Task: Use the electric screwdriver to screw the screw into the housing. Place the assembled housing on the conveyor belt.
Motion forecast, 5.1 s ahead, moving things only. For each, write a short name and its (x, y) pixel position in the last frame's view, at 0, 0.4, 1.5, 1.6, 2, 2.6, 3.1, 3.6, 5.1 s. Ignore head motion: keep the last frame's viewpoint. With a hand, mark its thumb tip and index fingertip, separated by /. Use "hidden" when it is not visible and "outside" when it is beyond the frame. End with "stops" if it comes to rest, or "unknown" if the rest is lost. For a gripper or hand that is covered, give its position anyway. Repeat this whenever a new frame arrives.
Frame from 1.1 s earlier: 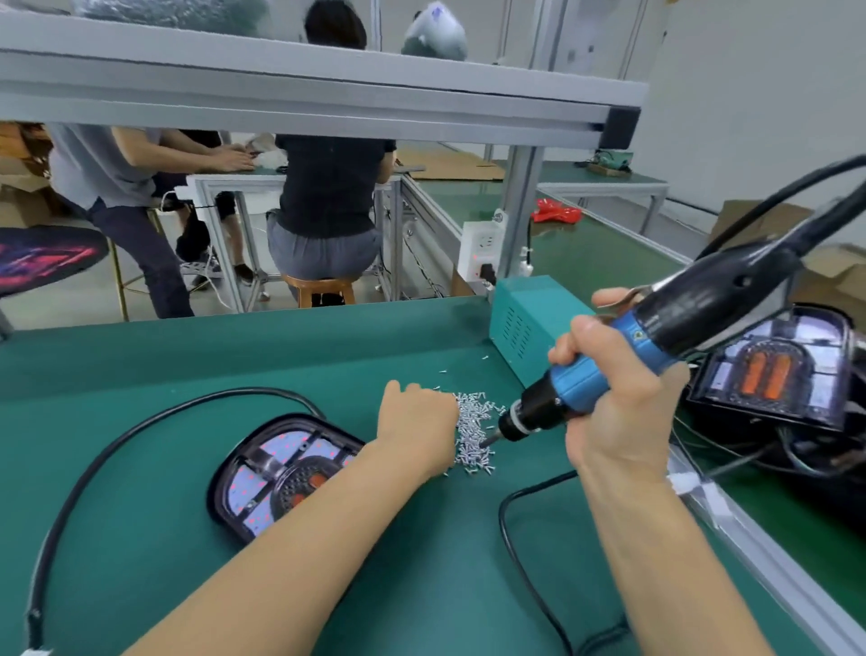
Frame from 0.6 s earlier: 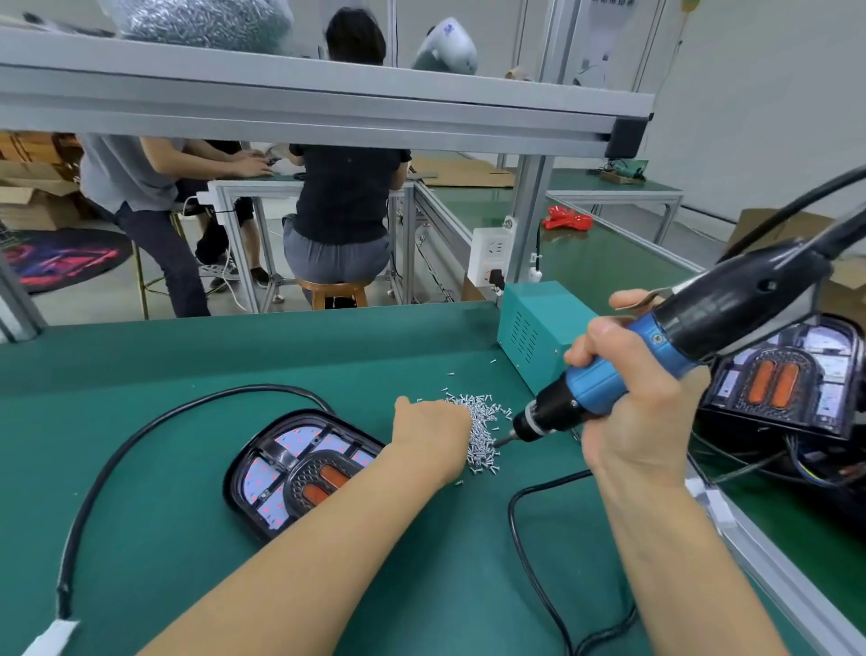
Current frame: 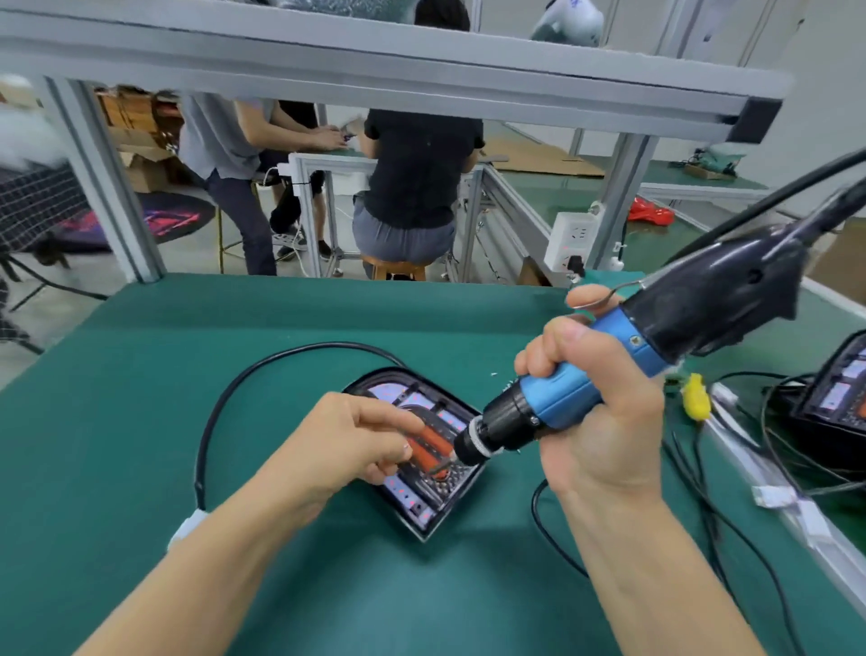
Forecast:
blue and black electric screwdriver: (628, 346) (567, 373) (664, 330) (661, 331) (646, 332) (635, 412) (638, 418) (630, 419) (637, 425)
left hand: (401, 459)/(419, 447) (418, 495)/(420, 496) (486, 388)/(503, 394) (486, 391)/(503, 397) (493, 383)/(507, 395) (274, 417)/(274, 387) (358, 439)/(316, 400) (237, 460)/(198, 421) (387, 473)/(369, 429)
right hand: (550, 341)/(569, 308) (494, 370)/(523, 336) (607, 338)/(623, 338) (610, 342)/(624, 342) (593, 336)/(618, 345) (575, 372)/(617, 411) (593, 393)/(631, 424) (587, 399)/(629, 411) (434, 430)/(436, 437)

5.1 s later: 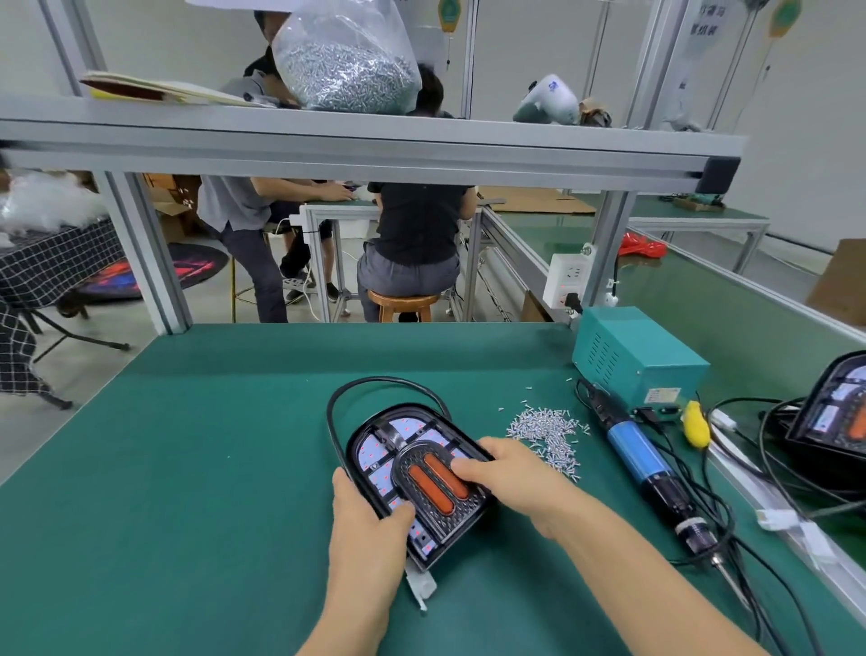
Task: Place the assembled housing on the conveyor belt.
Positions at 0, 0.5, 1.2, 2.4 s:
black lamp housing with orange strips and cable: (422, 477) (471, 418) outside outside
left hand: (406, 506)/(389, 464) (419, 440)/(393, 380) (779, 349)/(771, 283) outside
right hand: (448, 464)/(450, 471) (498, 430)/(495, 392) outside outside

